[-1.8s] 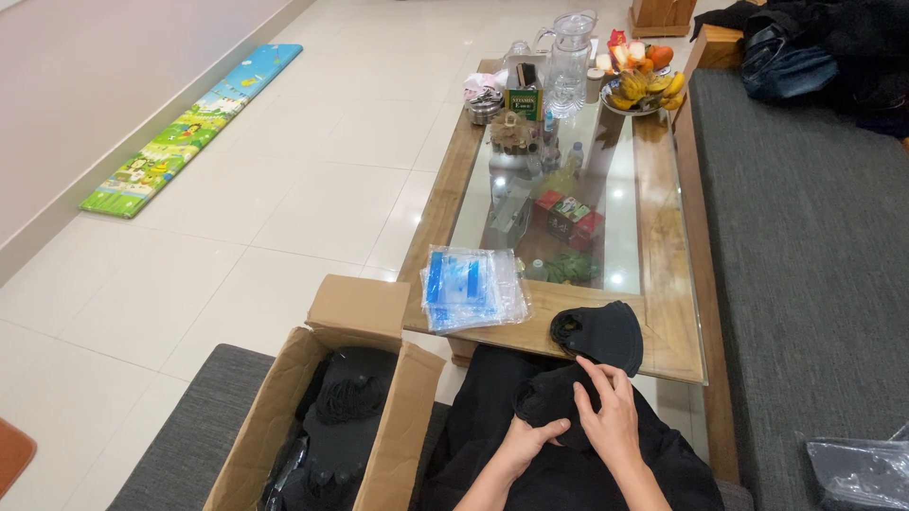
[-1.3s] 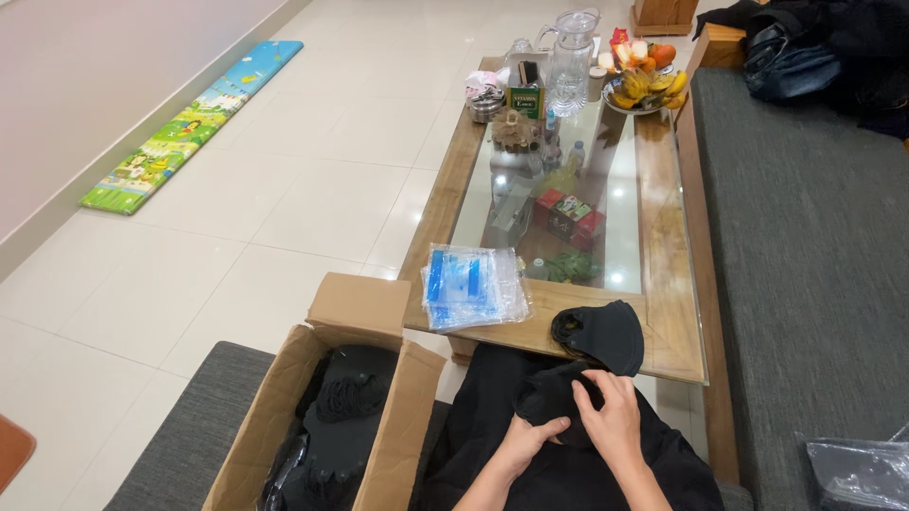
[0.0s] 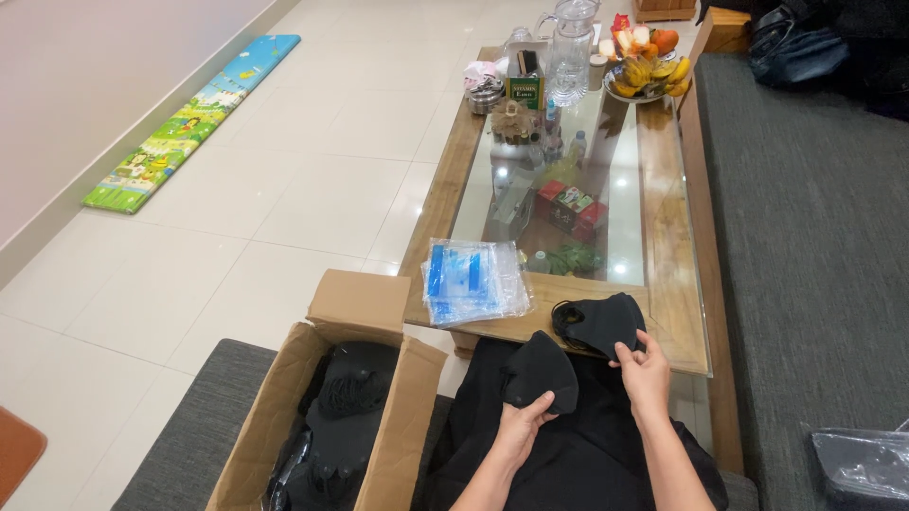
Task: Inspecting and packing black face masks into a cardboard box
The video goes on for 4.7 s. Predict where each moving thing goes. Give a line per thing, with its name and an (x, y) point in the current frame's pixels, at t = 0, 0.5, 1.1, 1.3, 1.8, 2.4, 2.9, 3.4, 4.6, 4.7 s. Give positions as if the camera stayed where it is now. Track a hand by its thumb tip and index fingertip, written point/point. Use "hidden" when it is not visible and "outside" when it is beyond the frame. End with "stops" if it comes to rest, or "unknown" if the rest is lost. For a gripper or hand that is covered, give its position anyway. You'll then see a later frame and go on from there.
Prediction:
black face mask: hidden hidden hidden hidden hidden hidden hidden (546, 359) (605, 324) (605, 324)
left hand: (549, 396)/(551, 383) (549, 396)/(549, 381) (550, 396)/(551, 381) (551, 400)/(550, 385) (559, 409)/(558, 391) (565, 416)/(563, 397) (565, 416)/(563, 396) (546, 394)/(549, 386) stops
right hand: (619, 348)/(635, 332) (619, 351)/(632, 331) (560, 387)/(570, 362) (567, 392)/(571, 366) (574, 378)/(582, 348) (575, 375)/(578, 348) (576, 375)/(582, 367) (562, 394)/(567, 377) (629, 348)/(637, 343) (629, 349)/(642, 340)

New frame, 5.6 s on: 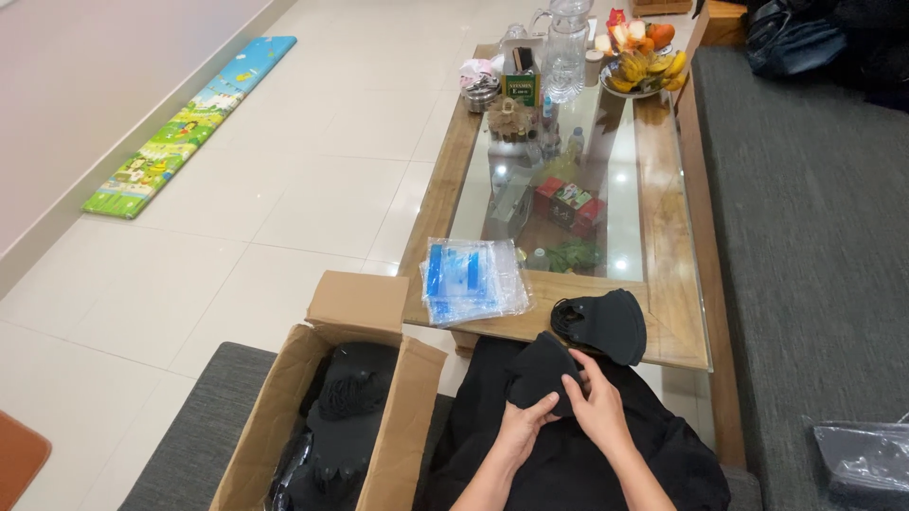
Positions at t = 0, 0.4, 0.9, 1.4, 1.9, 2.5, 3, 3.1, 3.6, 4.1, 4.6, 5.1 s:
black face mask: hidden hidden hidden hidden hidden hidden (545, 351) (546, 352) (597, 320) stops
left hand: (553, 397)/(553, 383) (552, 397)/(554, 387) (563, 411)/(561, 404) (563, 414)/(563, 404) (564, 414)/(564, 405) (555, 400)/(555, 392) (547, 393)/(546, 387) (548, 393)/(546, 384) (544, 393)/(548, 381) (546, 395)/(549, 384) (556, 403)/(553, 389) (551, 396)/(552, 398)
right hand: (566, 383)/(572, 355) (570, 382)/(577, 352) (575, 374)/(576, 345) (580, 374)/(579, 365) (578, 372)/(574, 355) (568, 383)/(571, 360) (567, 385)/(567, 373) (568, 381)/(566, 368) (622, 345)/(629, 337) (626, 347)/(645, 335) (566, 390)/(573, 358) (567, 392)/(574, 356)

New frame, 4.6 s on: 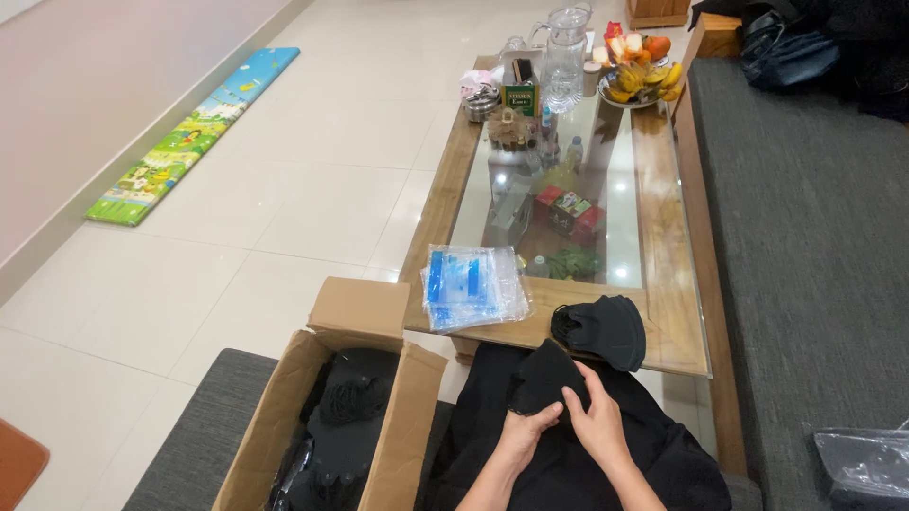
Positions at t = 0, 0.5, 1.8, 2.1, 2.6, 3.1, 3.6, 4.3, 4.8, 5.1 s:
bunch of black face masks: (543, 379) (544, 384) (544, 387) (545, 382) (546, 382) (546, 382) (544, 382) (547, 391) stops
black face mask: hidden hidden (568, 333) (595, 323) (604, 326) stops
left hand: (557, 409)/(555, 395) (552, 402)/(553, 403) (552, 403)/(555, 396) (553, 402)/(556, 397) (554, 404)/(556, 397) (554, 403)/(556, 400) (558, 406)/(557, 398) (564, 412)/(564, 412) stops
right hand: (568, 396)/(575, 364) (569, 398)/(575, 362) (587, 357)/(594, 349) (619, 341)/(628, 339) (624, 345)/(637, 335) (620, 345)/(635, 329) (569, 397)/(573, 369) (570, 386)/(578, 352) (577, 377)/(577, 368) (571, 382)/(578, 375)

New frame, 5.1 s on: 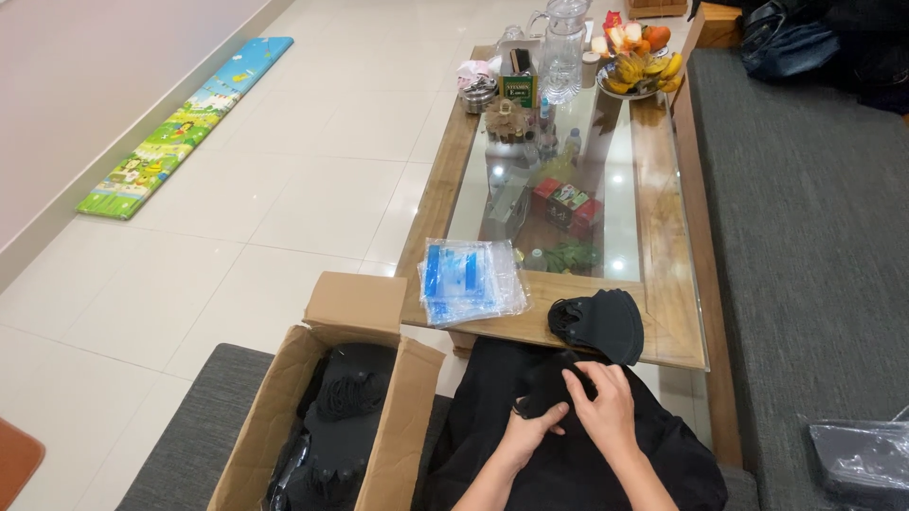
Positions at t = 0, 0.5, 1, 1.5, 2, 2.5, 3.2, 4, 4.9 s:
black face mask: hidden (550, 356) (592, 320) (603, 321) (602, 321) (602, 321) (602, 321) (602, 321) hidden
black face mask: hidden hidden hidden hidden hidden hidden hidden (546, 356) (591, 319)
left hand: (563, 407)/(561, 406) (553, 401)/(552, 394) (549, 397)/(550, 392) (553, 399)/(553, 392) (551, 396)/(550, 385) (562, 407)/(562, 399) (568, 416)/(566, 407) (549, 394)/(551, 390) (553, 400)/(552, 391)
right hand: (569, 377)/(575, 370) (566, 387)/(565, 376) (618, 342)/(624, 339) (622, 344)/(634, 326) (576, 366)/(584, 348) (567, 384)/(578, 350) (572, 373)/(572, 351) (560, 392)/(562, 373) (615, 337)/(620, 333)

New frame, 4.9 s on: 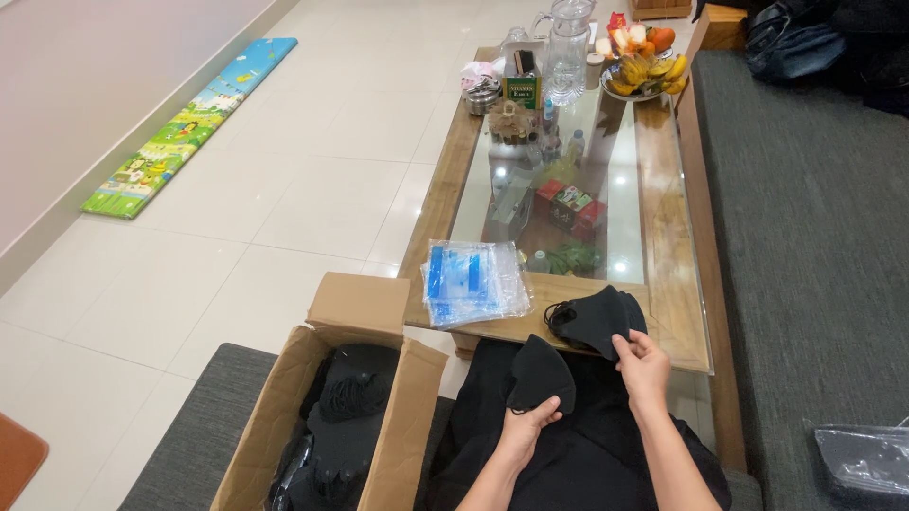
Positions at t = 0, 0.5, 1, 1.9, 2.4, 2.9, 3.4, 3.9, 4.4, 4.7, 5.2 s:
black face mask: hidden hidden hidden hidden (550, 360) (555, 337) (597, 322) stops
right hand: (617, 338)/(623, 333) (623, 344)/(633, 323) (624, 344)/(637, 326) (565, 394)/(568, 360) (564, 396)/(563, 382) (585, 356)/(588, 347) (624, 337)/(633, 335) (627, 341)/(641, 327) (624, 341)/(640, 327) (590, 371)/(591, 364) (565, 400)/(565, 389)

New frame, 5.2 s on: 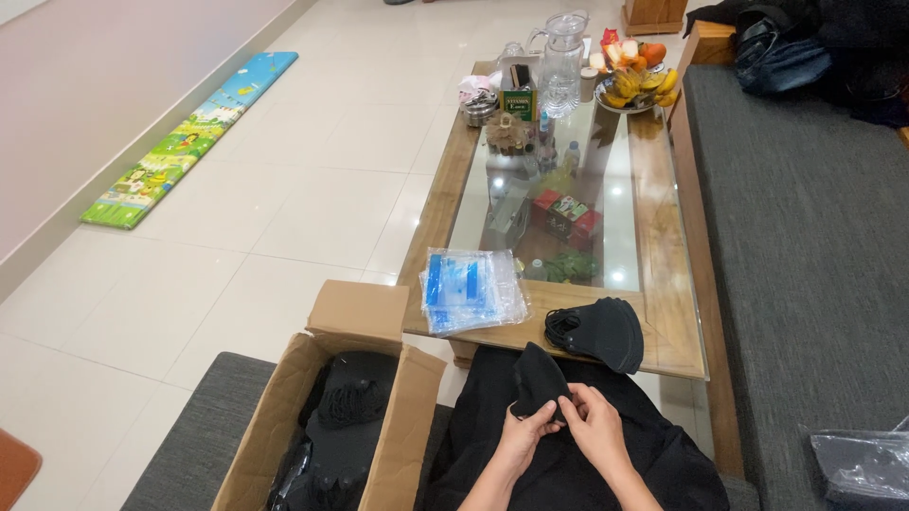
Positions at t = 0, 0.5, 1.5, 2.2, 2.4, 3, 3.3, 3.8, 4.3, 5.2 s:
bunch of black face masks: (540, 380) (542, 383) (599, 323) hidden hidden hidden hidden hidden hidden hidden
left hand: (552, 405)/(556, 403) (554, 406)/(556, 405) (558, 406)/(562, 393) (556, 395)/(563, 389) (560, 373)/(567, 367) (569, 334)/(573, 282) (563, 340)/(579, 298) (551, 346)/(580, 303) (559, 344)/(578, 299) (561, 344)/(582, 297)
right hand: (563, 404)/(563, 393) (562, 406)/(560, 400) (619, 344)/(631, 333) (614, 345)/(650, 327) (609, 344)/(627, 338) (583, 342)/(613, 303) (589, 350)/(599, 323) stops

